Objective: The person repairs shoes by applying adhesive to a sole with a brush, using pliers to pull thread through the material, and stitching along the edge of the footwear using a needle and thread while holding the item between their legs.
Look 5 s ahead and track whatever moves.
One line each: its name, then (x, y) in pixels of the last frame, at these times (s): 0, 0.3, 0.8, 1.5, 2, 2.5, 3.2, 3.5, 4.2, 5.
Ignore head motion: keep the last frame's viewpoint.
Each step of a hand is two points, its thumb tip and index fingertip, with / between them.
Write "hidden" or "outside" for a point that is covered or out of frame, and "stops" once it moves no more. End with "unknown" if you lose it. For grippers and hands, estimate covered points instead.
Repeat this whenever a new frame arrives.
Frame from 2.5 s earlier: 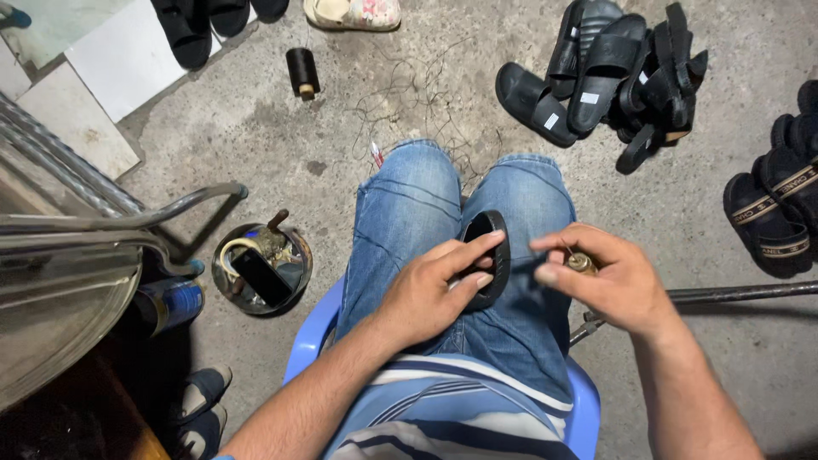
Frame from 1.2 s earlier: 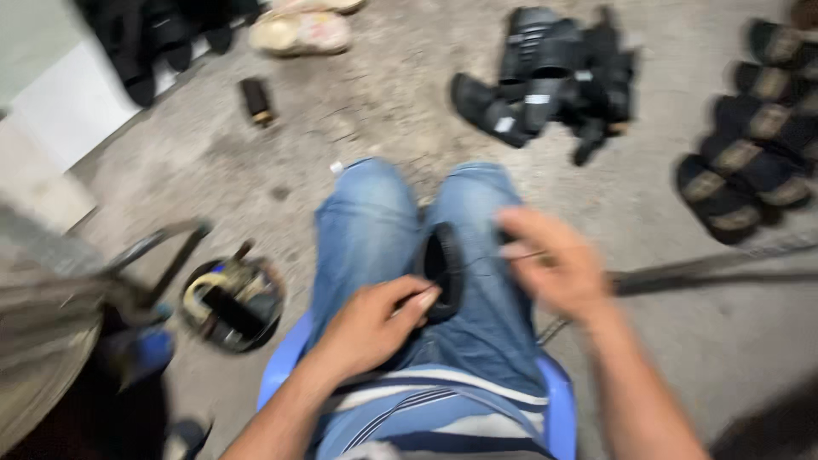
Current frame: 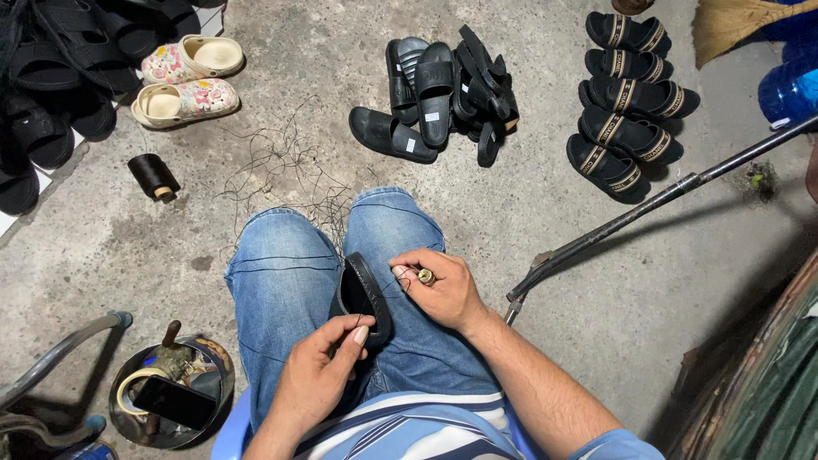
black slide sandal: (362, 298) (361, 298) (362, 298) (362, 298) (361, 297) (355, 300) (345, 291) (355, 299) (361, 304) (350, 314)
brass-handled stitching awl: (424, 276) (425, 274) (426, 273) (428, 273) (427, 273) (416, 287) (411, 279) (422, 285) (423, 315) (405, 310)
black stitching thread: (387, 295) (386, 294) (388, 292) (388, 292) (387, 292) (363, 305) (337, 311) (378, 294) (384, 309) (339, 332)
left hand: (362, 333)/(375, 324) (362, 332)/(375, 322) (361, 333)/(375, 323) (362, 333)/(375, 322) (364, 336)/(376, 323) (345, 337)/(363, 327) (305, 444)/(323, 439) (365, 327)/(360, 296) (375, 340)/(363, 296) (282, 369)/(303, 349)
right hand: (400, 271)/(392, 266) (400, 270)/(393, 265) (401, 268)/(393, 263) (400, 267)/(395, 262) (402, 266)/(395, 262) (392, 294)/(380, 277) (381, 282)/(378, 284) (392, 290)/(387, 289) (394, 312)/(396, 311) (424, 323)/(384, 309)

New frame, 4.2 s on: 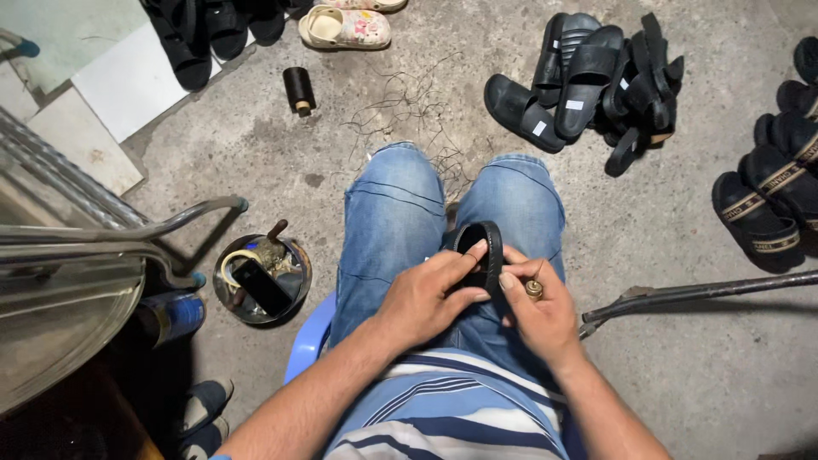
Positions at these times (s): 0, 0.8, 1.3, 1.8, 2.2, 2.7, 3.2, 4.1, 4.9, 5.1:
brass-handled stitching awl: (533, 289) (523, 276) (526, 274) (529, 273) (532, 271) (539, 278) (546, 286) (565, 262) (562, 274) (538, 264)
black stitching thread: (498, 268) (464, 271) (372, 263) (374, 259) (371, 254) (378, 252) (502, 270) (500, 267) (507, 272) (501, 263)
left hand: (483, 294)/(485, 248) (401, 285)/(427, 274) (496, 275)/(492, 269) (504, 268)/(499, 264) (484, 282)/(486, 283) (492, 262)/(515, 241) (476, 285)/(479, 232) (459, 286)/(471, 283) (475, 285)/(479, 239) (483, 281)/(485, 283)
right hand: (505, 275)/(506, 276) (538, 295)/(504, 268) (531, 292)/(509, 259) (531, 268)/(516, 253) (527, 279)/(510, 259) (558, 302)/(523, 265) (512, 292)/(515, 295) (537, 257)/(529, 218) (527, 275)/(523, 272) (526, 278)/(505, 249)

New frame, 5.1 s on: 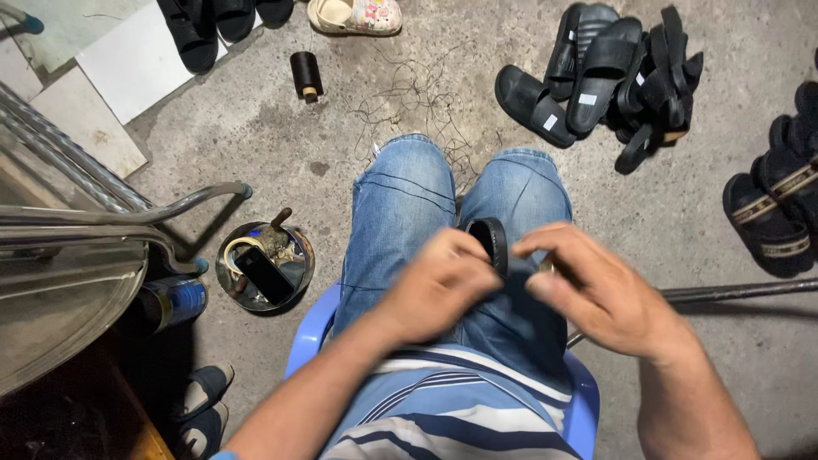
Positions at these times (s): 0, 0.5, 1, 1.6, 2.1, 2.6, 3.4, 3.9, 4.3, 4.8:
black slide sandal: (487, 247) (485, 255) (485, 239) (479, 255) (495, 272) (485, 274) (485, 261) (474, 274) (484, 275) (482, 263)
brass-handled stitching awl: (550, 267) (532, 271) hidden hidden (527, 287) (575, 320) (564, 298) (559, 286) (562, 282) (560, 295)
black stitching thread: (511, 264) (483, 269) (377, 238) (375, 244) (379, 255) (521, 291) (484, 296) (502, 285) (479, 291) (514, 295)
left hand: (492, 281)/(493, 283) (486, 287)/(486, 259) (507, 272)/(502, 264) (500, 294)/(502, 288) (485, 276)/(501, 264) (473, 277)/(502, 256) (478, 302)/(479, 255) (462, 309)/(478, 296) (487, 329)/(486, 266) (502, 307)/(505, 299)
right hand: (537, 281)/(516, 250) (541, 284)/(508, 262) (551, 278)/(517, 253) (526, 301)/(514, 281) (527, 298)/(519, 279) (555, 337)/(535, 302) (495, 301)/(485, 292) (535, 285)/(538, 249) (524, 283)/(519, 272) (527, 307)/(519, 270)

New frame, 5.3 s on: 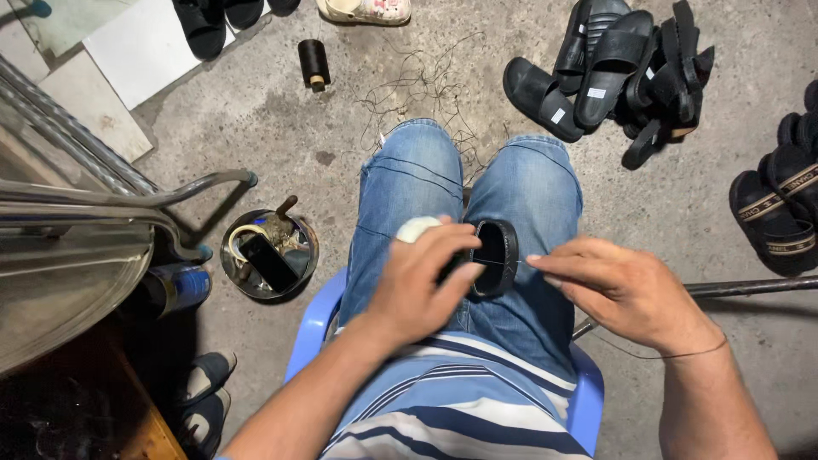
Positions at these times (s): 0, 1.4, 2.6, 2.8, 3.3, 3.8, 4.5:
black slide sandal: (492, 258) (491, 238) (502, 229) (511, 244) (505, 250) (504, 263) (490, 245)
brass-handled stitching awl: (557, 277) hidden hidden (543, 262) (587, 273) (571, 289) (556, 284)
black stitching thread: (488, 263) (397, 233) (401, 234) (401, 236) (545, 252) (561, 266) (513, 274)
left hand: (477, 266)/(477, 244) (511, 272)/(505, 263) (526, 272)/(536, 266) (506, 262)/(521, 243) (497, 259)/(523, 235) (515, 257)/(522, 249) (493, 274)/(508, 238)
right hand: (558, 286)/(531, 264) (560, 279)/(522, 255) (547, 274)/(532, 253) (547, 277)/(534, 256) (547, 273)/(537, 261) (539, 303)/(569, 302) (524, 286)/(515, 285)

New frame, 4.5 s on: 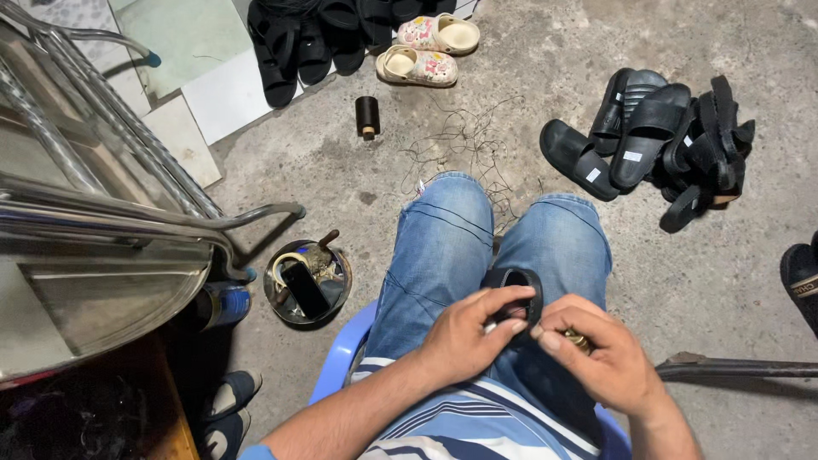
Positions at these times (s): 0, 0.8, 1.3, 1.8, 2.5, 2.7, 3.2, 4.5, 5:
black slide sandal: (514, 296) (511, 306) (519, 304) (522, 299) (505, 304) (511, 299) (516, 289) (531, 300) (520, 306)
brass-handled stitching awl: (575, 340) (630, 318) (595, 321) (575, 298) (561, 312) (556, 310) hidden (564, 317) (564, 310)
black stitching thread: (532, 325) (556, 305) (526, 306) (543, 299) (438, 254) (430, 254) (430, 254) (445, 260) (442, 262)
left hand: (515, 324)/(531, 291) (499, 328)/(513, 322) (521, 349)/(521, 297) (522, 315)/(522, 321) (460, 295)/(430, 301) (517, 350)/(501, 346) (541, 317)/(539, 310) (532, 313)/(543, 307) (510, 317)/(511, 296)
right hand: (543, 339)/(536, 337) (598, 303)/(595, 267) (557, 315)/(550, 312) (572, 308)/(551, 284) (579, 323)/(540, 304) (575, 323)/(537, 303) (572, 328)/(553, 302) (571, 330)/(555, 310) (590, 332)/(558, 308)

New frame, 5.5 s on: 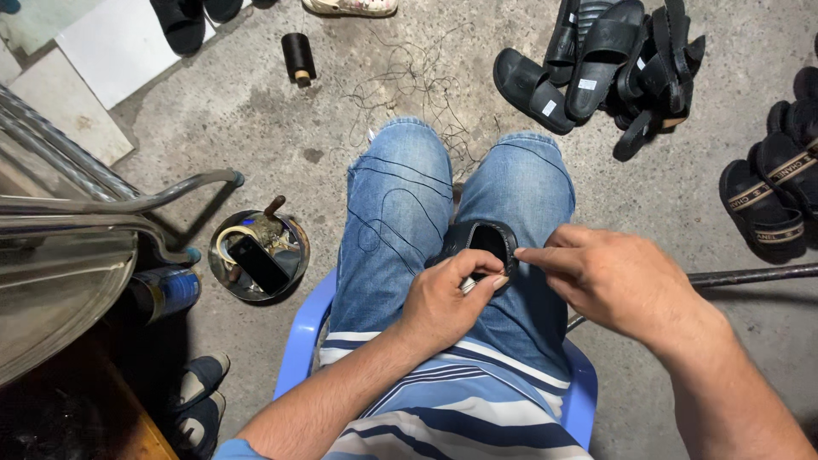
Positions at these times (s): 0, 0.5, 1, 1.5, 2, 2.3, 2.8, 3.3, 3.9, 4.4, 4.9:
black slide sandal: (483, 248) (488, 254) (488, 260) (488, 267) (487, 250) (477, 264) (472, 256) (483, 257) (473, 214) stops
brass-handled stitching awl: (521, 260) (512, 260) (549, 265) (591, 271) (530, 283) (774, 209) (562, 268) (553, 272) (551, 268) (567, 277) (534, 272)
black stitching thread: (391, 224) (390, 221) (395, 227) (528, 269) (486, 285) (574, 240) (499, 291) (517, 274) (423, 252) (371, 240) (370, 222)
left hand: (499, 280)/(500, 267) (488, 274)/(473, 256) (489, 292)/(522, 251) (489, 279)/(505, 240) (468, 288)/(480, 255) (460, 285)/(473, 276) (473, 361)/(495, 357) (500, 296)/(497, 251) (493, 286)/(493, 239) (280, 227)/(270, 241) (498, 277)/(493, 257)
right hand: (546, 281)/(519, 253) (527, 278)/(518, 264) (541, 302)/(522, 272) (547, 275)/(545, 274) (497, 285)/(486, 276) outside (526, 267)/(520, 262) (522, 267)/(517, 264) (521, 267)/(522, 259) (567, 295)/(545, 256) (544, 290)/(515, 260)

